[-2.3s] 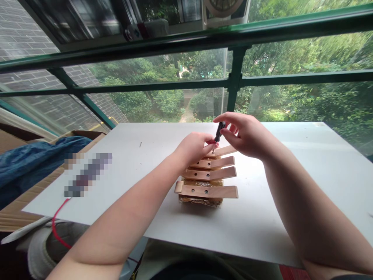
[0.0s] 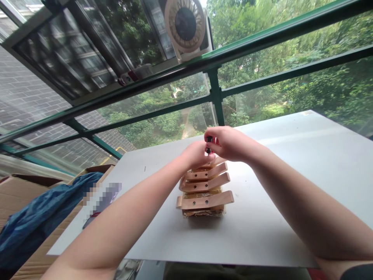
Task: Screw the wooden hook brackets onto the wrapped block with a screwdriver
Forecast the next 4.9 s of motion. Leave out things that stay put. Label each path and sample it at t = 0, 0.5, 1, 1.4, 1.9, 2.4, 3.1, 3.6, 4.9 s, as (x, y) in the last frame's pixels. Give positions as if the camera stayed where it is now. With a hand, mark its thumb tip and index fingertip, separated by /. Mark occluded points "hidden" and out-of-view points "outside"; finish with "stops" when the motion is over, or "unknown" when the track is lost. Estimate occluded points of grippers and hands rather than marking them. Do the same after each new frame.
small metal screw: hidden (208, 163) (208, 162) (205, 160) (198, 160) (199, 160) (197, 160) (202, 163) (197, 160)
left hand: (213, 156)/(212, 156) (203, 155)/(205, 150) (193, 147)/(189, 148) (187, 151)/(192, 154) (191, 156)/(192, 155) (191, 156)/(192, 155) (192, 157)/(192, 154) (192, 158)/(192, 154) (187, 158)/(196, 163)
right hand: (210, 144)/(209, 145) (210, 144)/(209, 146) (203, 145)/(208, 145) (204, 142)/(200, 142) (210, 148)/(198, 142) (201, 146)/(210, 145) (207, 149)/(200, 146) (206, 147)/(212, 143) (201, 148)/(202, 148)

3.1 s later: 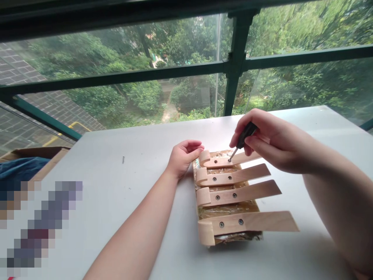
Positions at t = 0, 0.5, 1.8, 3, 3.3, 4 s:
left hand: (203, 150)/(200, 145) (203, 151)/(201, 144) (201, 152)/(211, 158) stops
right hand: (248, 145)/(238, 138) (239, 139)/(247, 134) (243, 143)/(242, 141) (248, 147)/(237, 142) (239, 144)/(240, 141) (236, 142)/(238, 136)

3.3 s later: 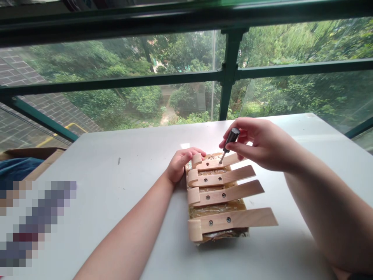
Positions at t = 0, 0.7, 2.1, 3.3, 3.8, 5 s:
left hand: (193, 152)/(203, 161) (193, 152)/(203, 161) (192, 158)/(198, 164) (195, 163)/(198, 164) (193, 164)/(199, 162) (191, 158)/(200, 162)
right hand: (227, 147)/(228, 144) (224, 145)/(226, 139) (237, 148)/(227, 147) (227, 133)/(228, 133) (235, 143)/(223, 134) (226, 140)/(227, 139)

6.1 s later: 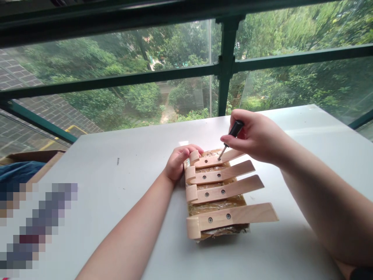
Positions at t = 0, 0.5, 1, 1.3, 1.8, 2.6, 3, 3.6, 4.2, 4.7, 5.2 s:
black-handled screwdriver: (231, 137) (229, 139) (232, 138) (234, 138) (226, 139) (228, 139) (231, 137) (228, 145) stops
small metal screw: (219, 159) (219, 159) (218, 159) (218, 159) (214, 161) (218, 160) (218, 159) (218, 160) (216, 161) (213, 163) (218, 161)
right hand: (223, 141)/(237, 135) (233, 148)/(219, 134) unknown

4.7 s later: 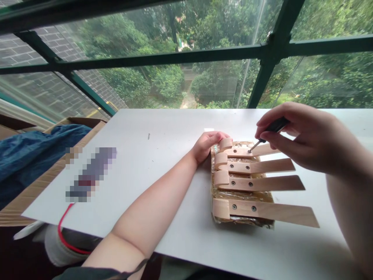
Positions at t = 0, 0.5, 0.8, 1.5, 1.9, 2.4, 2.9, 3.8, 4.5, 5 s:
small metal screw: (249, 151) (256, 150) (257, 150) (254, 149) stops
left hand: (222, 133)/(228, 146) (223, 134)/(228, 146) (223, 134)/(230, 144) (223, 133)/(227, 146) (223, 134)/(229, 145) (222, 133)/(226, 146) (222, 141)/(225, 148) (223, 138)/(226, 145) stops
right hand: (264, 139)/(260, 128) (277, 137)/(262, 125) (275, 138)/(272, 135) (270, 128)/(272, 132) (269, 134)/(275, 137) (267, 136)/(270, 132) (271, 141)/(268, 132) (276, 135)/(273, 132) (263, 137)/(261, 134) (273, 140)/(268, 131)

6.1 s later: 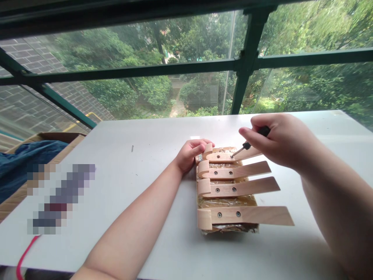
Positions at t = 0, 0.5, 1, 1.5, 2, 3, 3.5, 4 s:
right hand: (243, 132)/(265, 142) (238, 140)/(240, 132) (258, 143)/(242, 140) (249, 143)/(242, 138) (243, 140)/(247, 140) (245, 148)/(242, 145) (251, 146)/(243, 140) unknown

